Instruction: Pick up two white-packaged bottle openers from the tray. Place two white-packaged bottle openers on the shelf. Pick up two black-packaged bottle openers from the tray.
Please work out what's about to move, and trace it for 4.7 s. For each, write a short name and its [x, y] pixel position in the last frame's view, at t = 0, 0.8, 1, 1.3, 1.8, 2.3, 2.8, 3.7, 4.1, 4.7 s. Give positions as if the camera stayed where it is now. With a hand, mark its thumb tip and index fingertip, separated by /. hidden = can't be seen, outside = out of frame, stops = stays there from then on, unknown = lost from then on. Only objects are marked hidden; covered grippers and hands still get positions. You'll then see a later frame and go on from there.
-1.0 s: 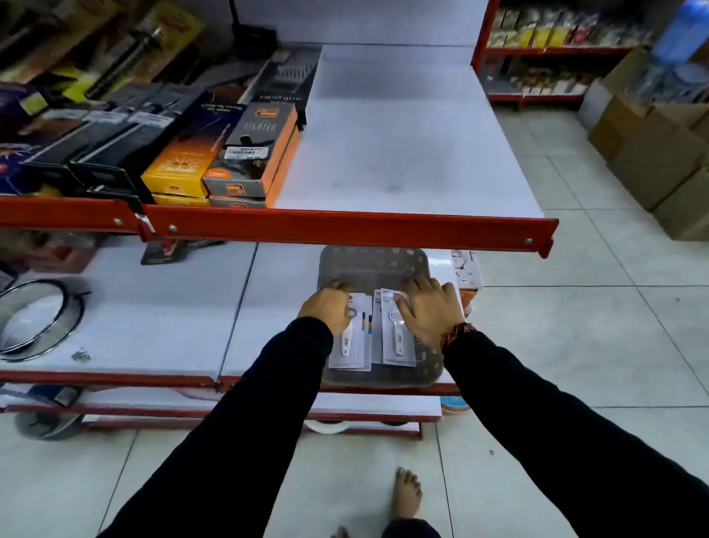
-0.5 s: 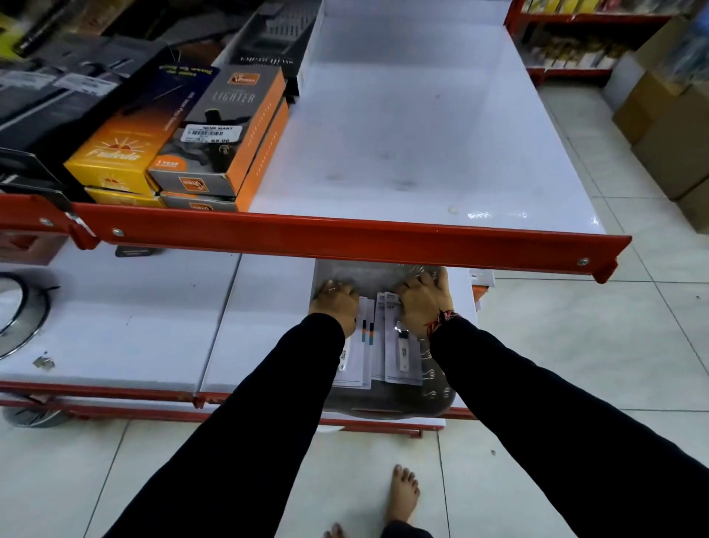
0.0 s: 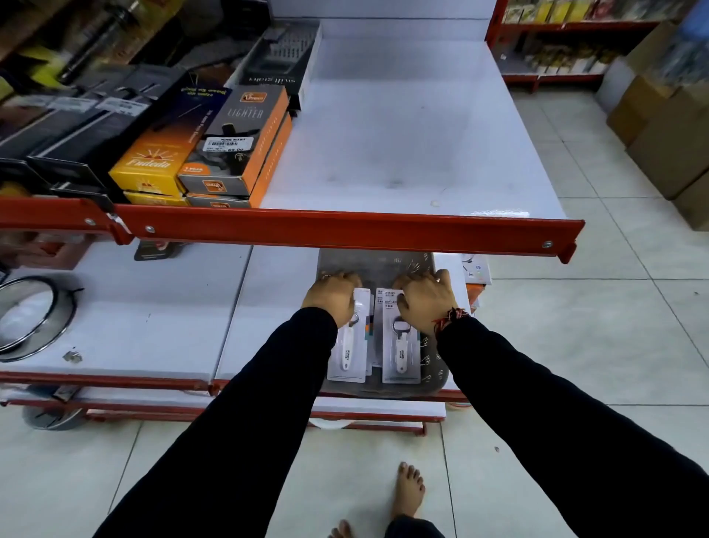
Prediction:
packaged white-handled bottle opener: [350, 335] [340, 321] [334, 273] [319, 101] [326, 142] [332, 174] stops
packaged white-handled bottle opener: [401, 337] [425, 330] [445, 273] [472, 89] [397, 141] [394, 176] stops
left hand: [348, 298]/[353, 286] [325, 259]/[340, 249] [313, 162]/[333, 144] outside [309, 58]/[324, 60] [332, 111]/[338, 95] [341, 99]/[344, 100] [349, 310]/[358, 294] [356, 321]/[356, 294] [348, 304]/[352, 290]
right hand: [404, 299]/[399, 288] [464, 279]/[439, 250] [500, 182]/[465, 146] outside [416, 58]/[396, 49] [397, 117]/[386, 101] [396, 85]/[404, 103] [400, 307]/[401, 305] [388, 308]/[394, 291] [388, 308]/[394, 293]

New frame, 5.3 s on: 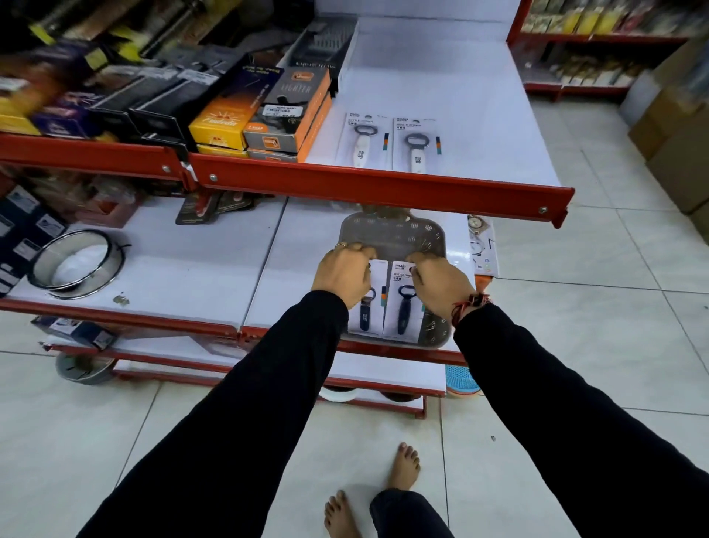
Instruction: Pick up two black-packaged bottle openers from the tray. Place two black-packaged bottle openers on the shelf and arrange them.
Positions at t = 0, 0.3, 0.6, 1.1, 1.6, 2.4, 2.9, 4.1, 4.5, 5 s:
packaged white-handled bottle opener: [363, 142] [363, 142] [363, 142] [363, 142] [363, 142] [363, 143] [362, 143] hidden [360, 109] [360, 109]
packaged white-handled bottle opener: [417, 148] [417, 148] [417, 148] [417, 148] [417, 148] [417, 148] [422, 145] [423, 163] stops
packaged black-handled bottle opener: [368, 300] [366, 292] [405, 241] [514, 51] [477, 136] [473, 151] [473, 151] [473, 144] stops
packaged black-handled bottle opener: [404, 303] [434, 293] [498, 231] [567, 82] [525, 146] [517, 157] hidden [516, 158] stops
left hand: [357, 265]/[368, 258] [363, 248]/[369, 241] [409, 159]/[419, 149] outside [467, 81]/[472, 83] [435, 93]/[441, 85] [364, 154]/[371, 118] [475, 151]/[460, 114] [489, 168]/[464, 130] [483, 169]/[463, 131]
right hand: [420, 270]/[409, 259] [461, 251]/[448, 237] [551, 161]/[533, 157] [604, 4]/[593, 14] [537, 90]/[514, 92] [507, 90]/[494, 84] [417, 159]/[415, 128] [502, 143]/[507, 106] [515, 171]/[514, 127] [515, 169]/[515, 127]

